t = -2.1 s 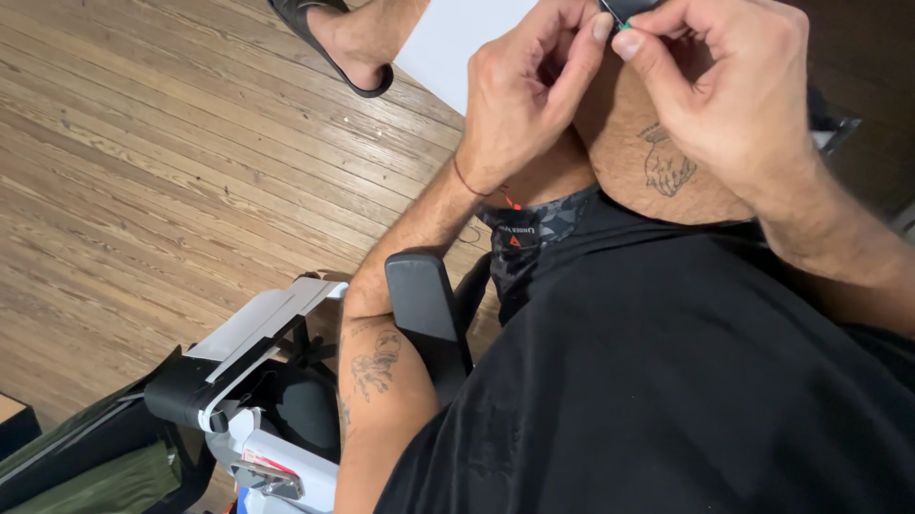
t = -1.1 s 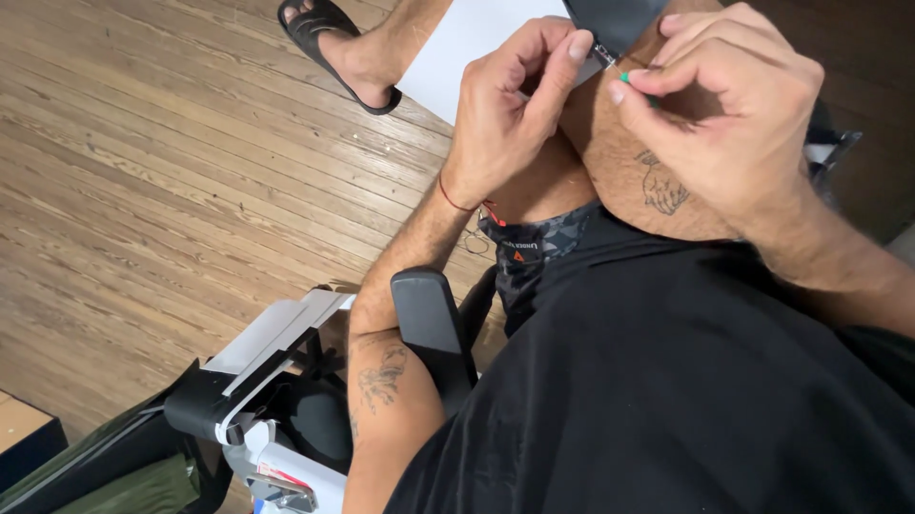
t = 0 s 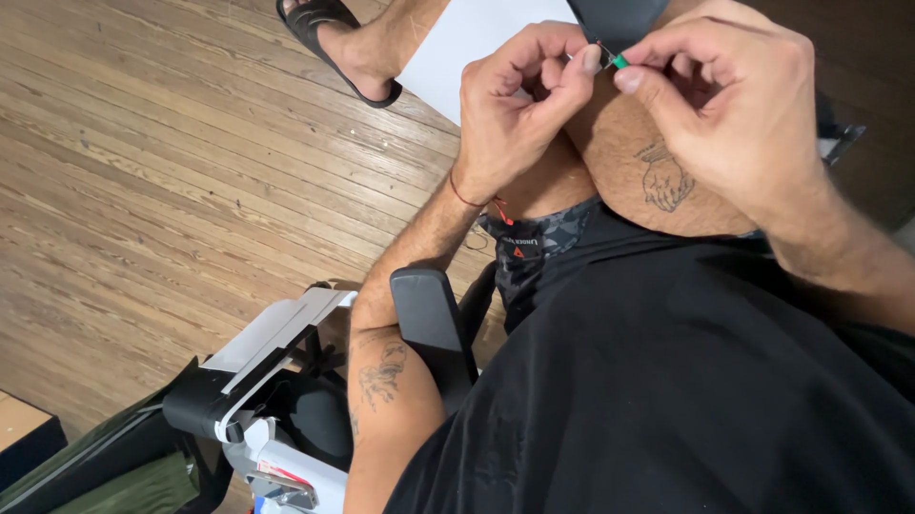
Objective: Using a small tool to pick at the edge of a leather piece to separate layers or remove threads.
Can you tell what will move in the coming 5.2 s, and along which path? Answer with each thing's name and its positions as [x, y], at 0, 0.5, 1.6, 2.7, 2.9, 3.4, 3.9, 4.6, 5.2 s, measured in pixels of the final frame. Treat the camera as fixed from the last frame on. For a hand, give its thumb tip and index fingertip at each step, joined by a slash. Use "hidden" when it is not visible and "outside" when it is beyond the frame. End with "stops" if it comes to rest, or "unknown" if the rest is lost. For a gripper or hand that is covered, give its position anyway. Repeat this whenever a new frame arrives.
green-handled seam ripper: [618, 60] [622, 61] [621, 55] [621, 30] [620, 22] [624, 7] [601, 78] [586, 72] [582, 69]
black and white stitched leather piece: [563, 10] [565, 19] [564, 22] [546, 12] [541, 17] [543, 16] [542, 16] [537, 16] [534, 18]
left hand: [592, 58]/[591, 63] [594, 65]/[592, 66] [595, 69]/[594, 65] [556, 51]/[557, 67] [553, 23]/[540, 60] [551, 45]/[530, 81] [552, 55]/[551, 72] stops
right hand: [615, 66]/[628, 63] [616, 64]/[635, 63] [614, 57]/[634, 57] [627, 28]/[596, 20] [623, 25]/[601, 12] [627, 11]/[603, 19] [604, 74]/[634, 94] [583, 72]/[609, 86] [582, 77]/[598, 75]

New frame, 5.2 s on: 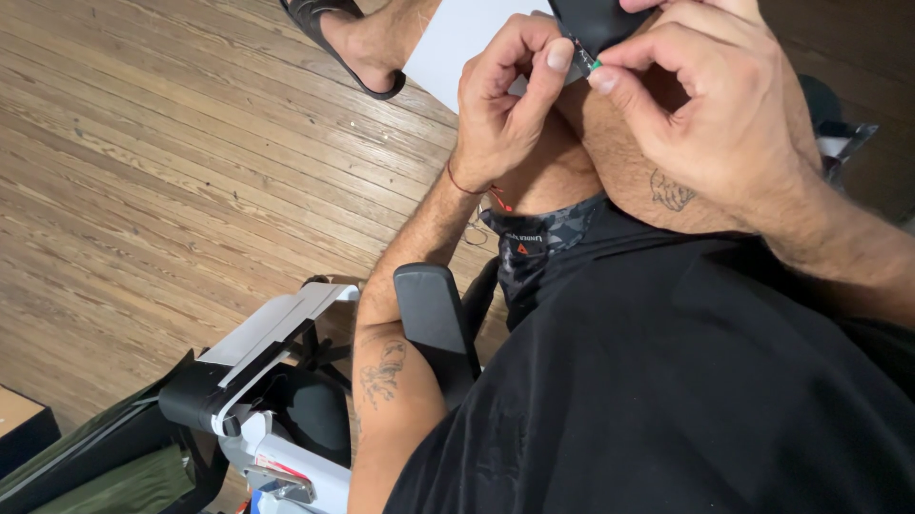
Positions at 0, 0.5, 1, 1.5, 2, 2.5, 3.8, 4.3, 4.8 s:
green-handled seam ripper: [595, 63] [610, 68] [605, 68] [600, 70] [598, 62] [610, 75] hidden outside outside
black and white stitched leather piece: [549, 9] [555, 6] [560, 10] [549, 4] [552, 4] [566, 16] outside outside outside
left hand: [562, 50]/[563, 65] [563, 52]/[567, 63] [576, 57]/[574, 68] [568, 52]/[567, 83] [577, 59]/[559, 91] [594, 70]/[583, 98] [539, 4]/[518, 43] [544, 1]/[539, 46] [537, 18]/[539, 48]
right hand: [594, 71]/[611, 69] [598, 63]/[627, 64] [598, 68]/[630, 72] [576, 81]/[601, 50] [617, 82]/[611, 60] [603, 96]/[618, 83] outside outside outside

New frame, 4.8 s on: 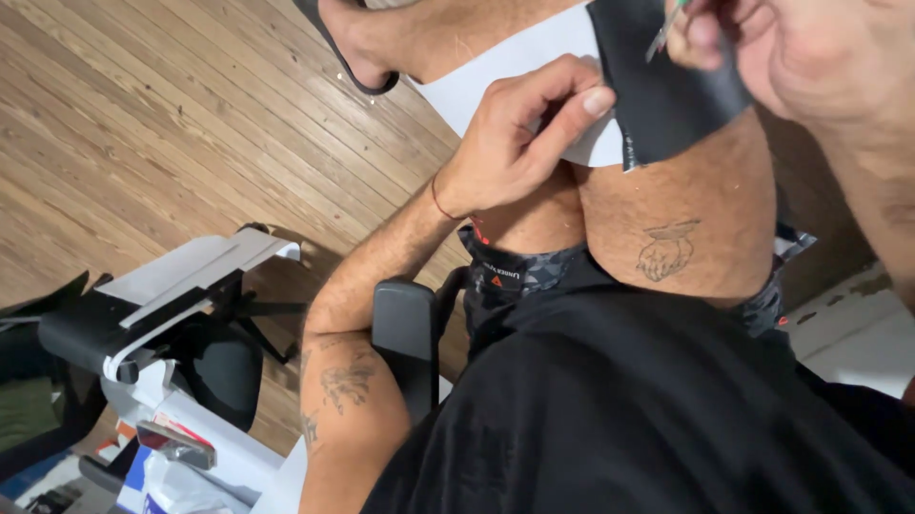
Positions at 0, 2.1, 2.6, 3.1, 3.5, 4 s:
green-handled seam ripper: [675, 11] hidden hidden [608, 114] [613, 95] [631, 81]
black and white stitched leather piece: [598, 64] [584, 82] [569, 86] [564, 88] [573, 87] [593, 79]
left hand: [601, 98]/[588, 120] [598, 141]/[597, 140] [595, 146]/[595, 139] [591, 146]/[593, 143] [597, 144]/[596, 140] [597, 140]/[593, 140]

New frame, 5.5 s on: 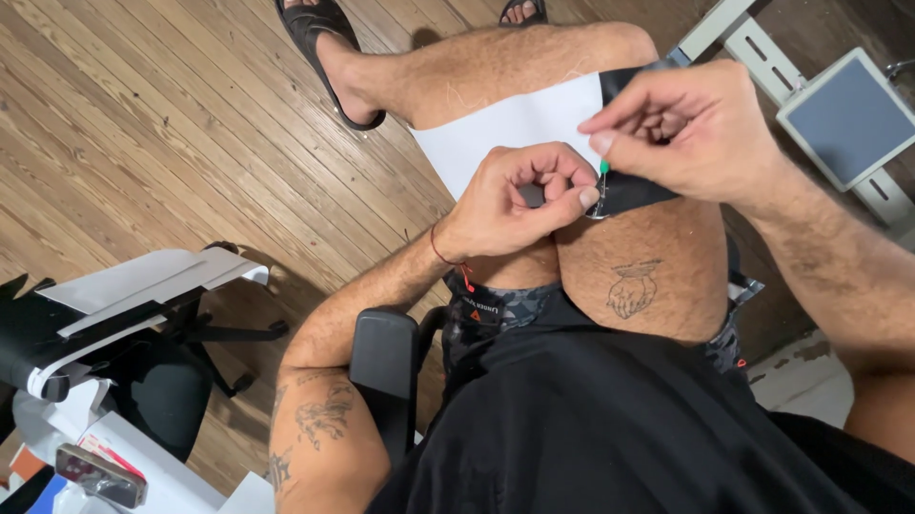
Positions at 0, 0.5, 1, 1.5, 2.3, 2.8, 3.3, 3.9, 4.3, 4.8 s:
green-handled seam ripper: [603, 168] [618, 137] [606, 152] [610, 149] [639, 190] [640, 189] [639, 183] [626, 184] [634, 193] [637, 194]
black and white stitched leather piece: [579, 117] [588, 117] [579, 122] [586, 123] [616, 123] [623, 120] [615, 119] [611, 111] [620, 123] [620, 131]
left hand: [594, 193]/[592, 194] [592, 187]/[588, 190] [592, 189]/[587, 195] [594, 192]/[592, 193] [616, 182]/[616, 181] [624, 185]/[627, 183] [628, 184]/[630, 187] [624, 168]/[601, 190] [625, 185]/[604, 196] [631, 192]/[615, 200]
right hand: [592, 129]/[590, 127] [613, 98]/[618, 92] [592, 111]/[594, 107] [598, 109]/[604, 105] [636, 204]/[645, 191] [641, 200]/[640, 203] [641, 191]/[642, 191] [623, 214]/[625, 186] [628, 210]/[630, 198] [633, 213]/[642, 200]

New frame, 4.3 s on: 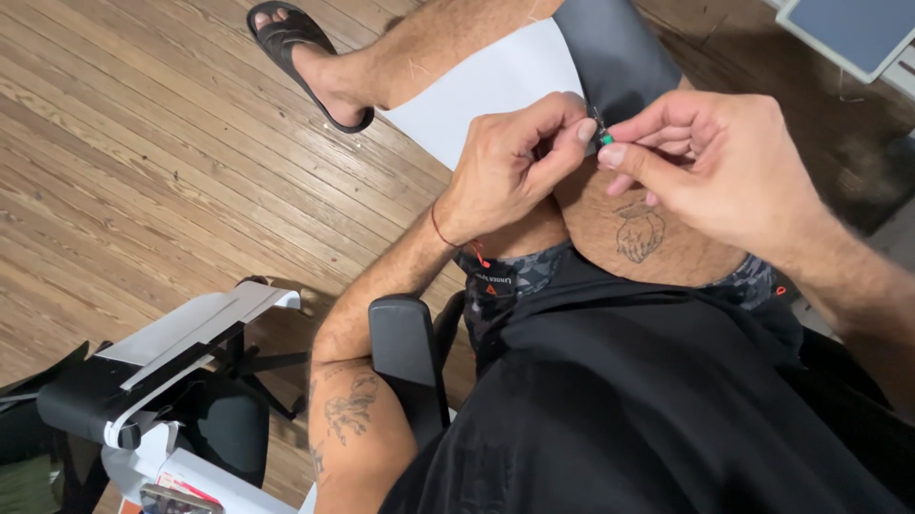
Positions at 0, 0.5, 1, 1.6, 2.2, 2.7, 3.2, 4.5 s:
green-handled seam ripper: [605, 137] [609, 137] [631, 135] [610, 115] [600, 114] [596, 108] [601, 127] [596, 127]
right hand: [602, 156]/[603, 144] [609, 158]/[616, 143] [634, 161]/[632, 145] [607, 130]/[627, 130] [598, 132]/[615, 126] [599, 125]/[612, 117] [607, 162]/[614, 134] [604, 141]/[619, 141]

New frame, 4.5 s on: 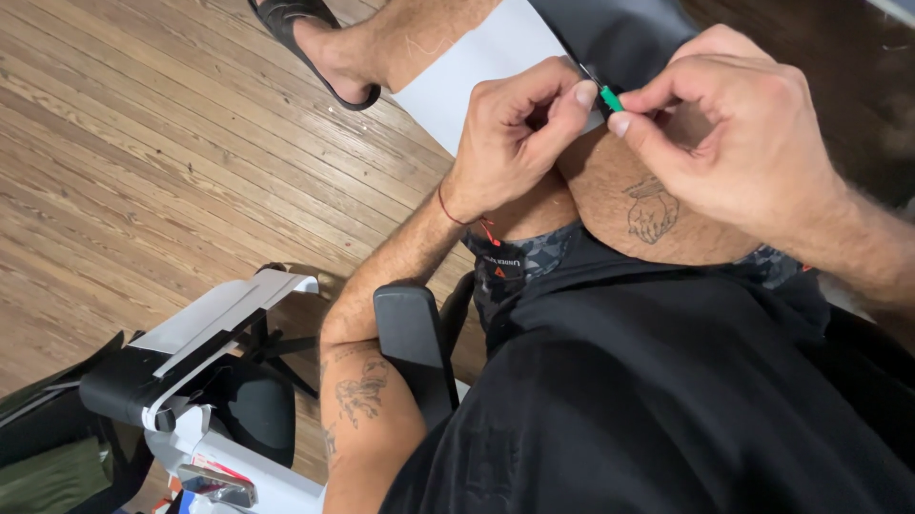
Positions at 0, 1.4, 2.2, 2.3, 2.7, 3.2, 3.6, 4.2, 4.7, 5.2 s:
green-handled seam ripper: [608, 96] [617, 96] [611, 95] [609, 95] [604, 91] [634, 110] [622, 106] [611, 93] [609, 87] [637, 36]
black and white stitched leather piece: [555, 34] [564, 28] [562, 36] [560, 38] [559, 42] [567, 39] [565, 32] [561, 33] [561, 36] [553, 7]
left hand: [588, 89]/[567, 122] [582, 85]/[585, 89] [585, 87]/[584, 97] [583, 88]/[582, 99] [581, 87]/[578, 100] [583, 90]/[586, 95] [587, 91]/[588, 95] [591, 92]/[593, 100] [586, 94]/[587, 106] [576, 52]/[549, 67]
right hand: [616, 111]/[633, 111] [623, 121]/[642, 116] [619, 122]/[634, 123] [619, 120]/[631, 120] [610, 114]/[628, 112] [637, 142]/[635, 132] [630, 127]/[625, 143] [617, 115]/[614, 139] [626, 114]/[610, 133] [653, 57]/[633, 51]

